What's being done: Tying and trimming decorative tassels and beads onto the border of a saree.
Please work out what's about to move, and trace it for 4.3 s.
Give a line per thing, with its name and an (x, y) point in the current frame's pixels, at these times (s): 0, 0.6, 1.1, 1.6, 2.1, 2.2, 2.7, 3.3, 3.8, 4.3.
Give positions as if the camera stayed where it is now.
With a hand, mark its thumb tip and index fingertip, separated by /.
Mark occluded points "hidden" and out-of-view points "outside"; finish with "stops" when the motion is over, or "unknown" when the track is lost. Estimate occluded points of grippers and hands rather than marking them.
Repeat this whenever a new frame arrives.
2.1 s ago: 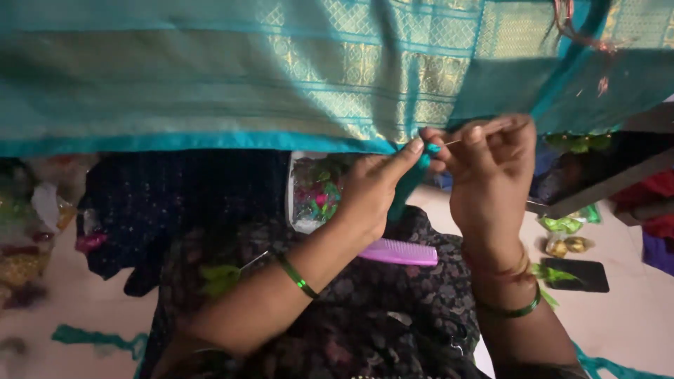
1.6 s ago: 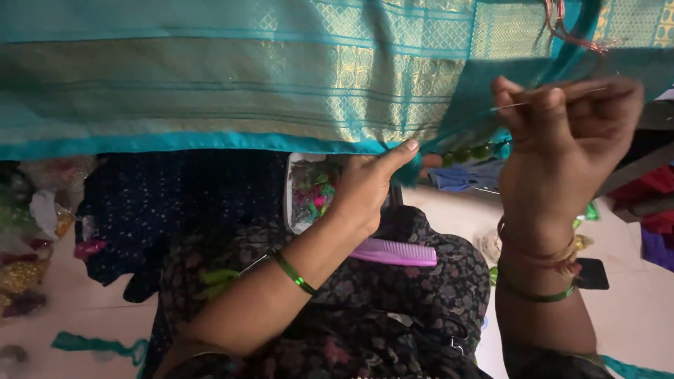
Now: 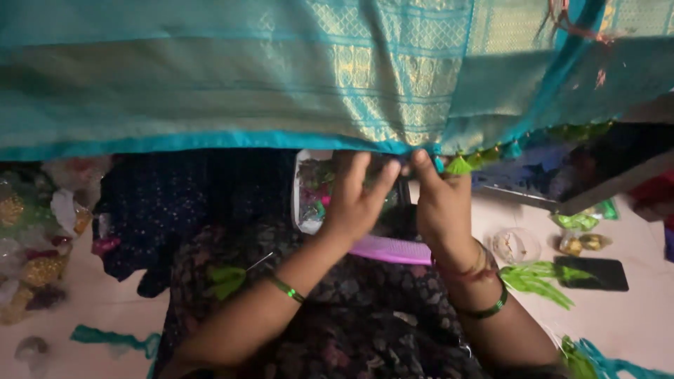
pink plastic comb: (391, 251) (387, 246) (383, 246) (394, 239) (469, 172) (457, 188) (464, 175) (418, 260) (398, 292) (398, 292)
teal tassel thread bundle: (404, 165) hidden hidden (407, 168) (411, 185) (411, 166) (406, 194) (404, 178) (408, 199) hidden
left hand: (396, 162)/(390, 149) (421, 149)/(418, 124) (418, 145)/(420, 135) (422, 141)/(425, 149) (423, 144)/(420, 153) (420, 145)/(417, 154) (419, 144)/(420, 156) (416, 148)/(423, 159) (411, 174)/(424, 184) (423, 159)/(428, 162)
right hand: (417, 151)/(410, 155) (406, 270)/(394, 247) (415, 258)/(399, 237) (457, 234)/(441, 223) (525, 189)/(500, 171) (521, 190)/(496, 173) (525, 188)/(502, 177) (473, 269)/(449, 259) (442, 164)/(424, 161) (423, 176)/(418, 183)

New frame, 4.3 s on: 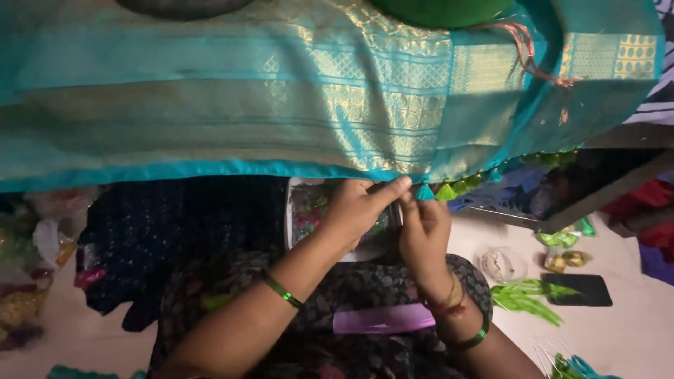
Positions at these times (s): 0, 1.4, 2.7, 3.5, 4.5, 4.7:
teal tassel thread bundle: hidden (401, 194) (390, 213) (406, 212) (388, 216) (385, 217)
thin copper thread strand: hidden (540, 55) hidden (393, 254) hidden hidden
left hand: (405, 183)/(410, 186) (407, 178)/(409, 177) (400, 182)/(404, 192) (410, 190)/(411, 201) (415, 196)/(414, 197) (413, 201)/(415, 193)
right hand: (407, 199)/(403, 205) (538, 71)/(537, 67) (550, 244)/(542, 244) (401, 236)/(427, 212) (438, 211)/(434, 204) (433, 181)/(422, 173)

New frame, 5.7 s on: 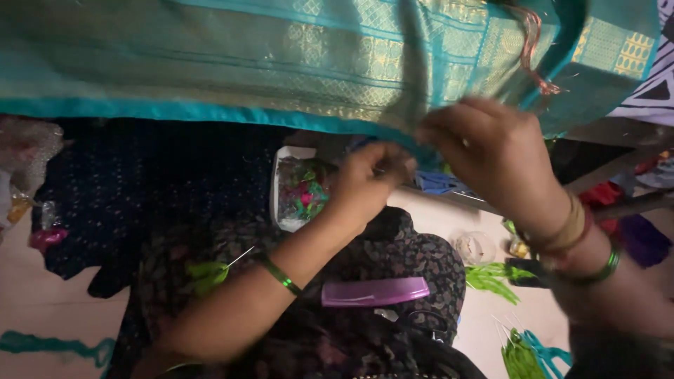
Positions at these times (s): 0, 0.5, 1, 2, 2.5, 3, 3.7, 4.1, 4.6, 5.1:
teal tassel thread bundle: (405, 165) (413, 168) hidden hidden (403, 160) (419, 168) (435, 167) stops
thin copper thread strand: hidden (419, 182) hidden hidden hidden (410, 162) (407, 156) hidden hidden hidden
left hand: (408, 164)/(407, 158) (403, 170)/(404, 165) (402, 165)/(408, 156) (404, 167)/(398, 161) (401, 162)/(405, 151) (403, 166)/(396, 159) (399, 156)/(391, 153) (413, 164)/(411, 157) (410, 166)/(407, 162) (405, 167)/(403, 166)
right hand: (421, 142)/(420, 127) (449, 196)/(437, 185) (418, 138)/(414, 132) (445, 171)/(420, 157) (425, 138)/(418, 128) (420, 157)/(415, 160) (416, 159)/(418, 160) (424, 166)/(426, 159) (435, 164)/(431, 143) (430, 166)/(428, 153)

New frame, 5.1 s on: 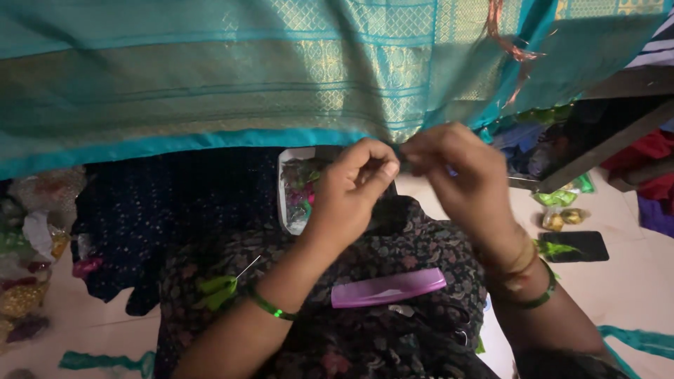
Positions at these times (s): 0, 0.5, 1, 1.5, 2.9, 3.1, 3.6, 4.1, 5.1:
thin copper thread strand: hidden (413, 166) (411, 163) (409, 160) (397, 145) (396, 144) (409, 157) (383, 128) hidden
left hand: (393, 165)/(390, 164) (402, 169)/(397, 168) (393, 179)/(392, 176) (407, 180)/(411, 166) (383, 142)/(374, 140) (379, 136)/(370, 139) (395, 159)/(391, 155) (383, 155)/(382, 154) (386, 159)/(381, 153)
right hand: (415, 162)/(410, 150) (426, 164)/(428, 153) (421, 138)/(415, 133) (416, 171)/(419, 163) (428, 160)/(411, 147) (431, 161)/(410, 149) (415, 174)/(411, 157) (401, 153)/(399, 130) (407, 155)/(407, 142)

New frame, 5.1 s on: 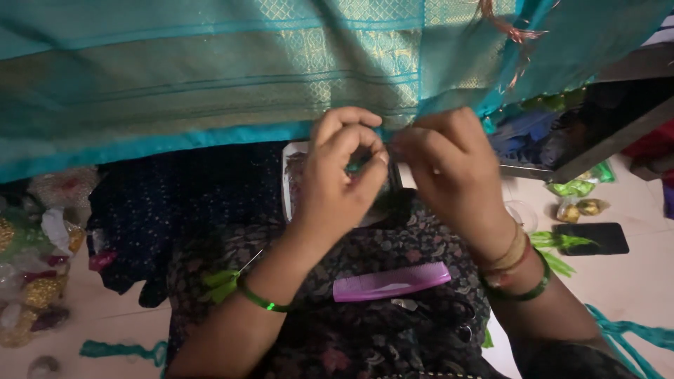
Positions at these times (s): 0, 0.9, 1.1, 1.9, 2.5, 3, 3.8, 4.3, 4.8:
black-handled scissors: (404, 304) (404, 304) (404, 304) (405, 316) (466, 337) (484, 239) (534, 207) (496, 166) (473, 166)
teal tassel thread bundle: (384, 171) (384, 171) (384, 171) (385, 150) (397, 146) (393, 155) (387, 169) (388, 176) (382, 178)
left hand: (380, 157)/(374, 150) (376, 146)/(364, 150) (369, 143)/(366, 146) (388, 137)/(382, 133) (397, 137)/(390, 138) (386, 143)/(382, 147) (406, 120)/(410, 106) (394, 142)/(403, 148) (388, 143)/(395, 151)
right hand: (401, 152)/(399, 138) (422, 160)/(425, 160) (414, 161)/(421, 161) (446, 314)/(431, 298) (508, 362)/(486, 339) (515, 297)/(516, 285) (560, 260)/(564, 234) (530, 212)/(547, 175) (554, 191)/(521, 162)

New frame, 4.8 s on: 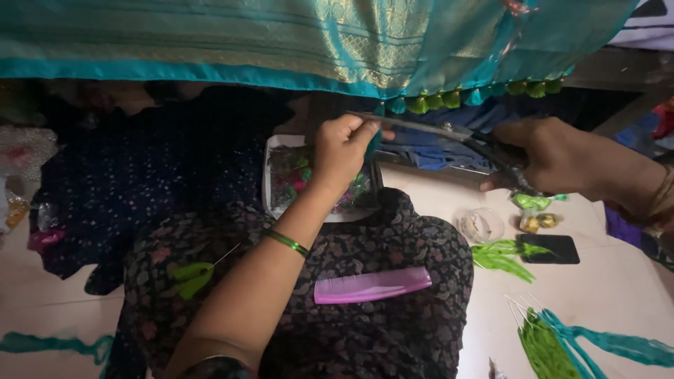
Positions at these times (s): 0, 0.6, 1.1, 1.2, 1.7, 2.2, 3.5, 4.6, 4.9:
black-handled scissors: (455, 132) (447, 137) (398, 292) (384, 302) (368, 284) stops
teal tassel thread bundle: (373, 142) (370, 151) (326, 174) (331, 175) (331, 171) hidden hidden hidden hidden
left hand: (376, 121)/(382, 130) (374, 128)/(379, 132) (326, 159)/(335, 161) (329, 161)/(341, 164) (318, 153)/(337, 153) (350, 156)/(332, 125) (334, 91)/(339, 115) (342, 115)/(357, 123) (368, 126)/(371, 113)
right hand: (519, 169)/(492, 145) (492, 181)/(491, 161) (429, 308)/(416, 294) (412, 307)/(394, 295) (370, 165)/(355, 165) (358, 176)/(356, 175) (344, 191)/(347, 188) (435, 193)/(430, 182) (414, 259)/(410, 243)

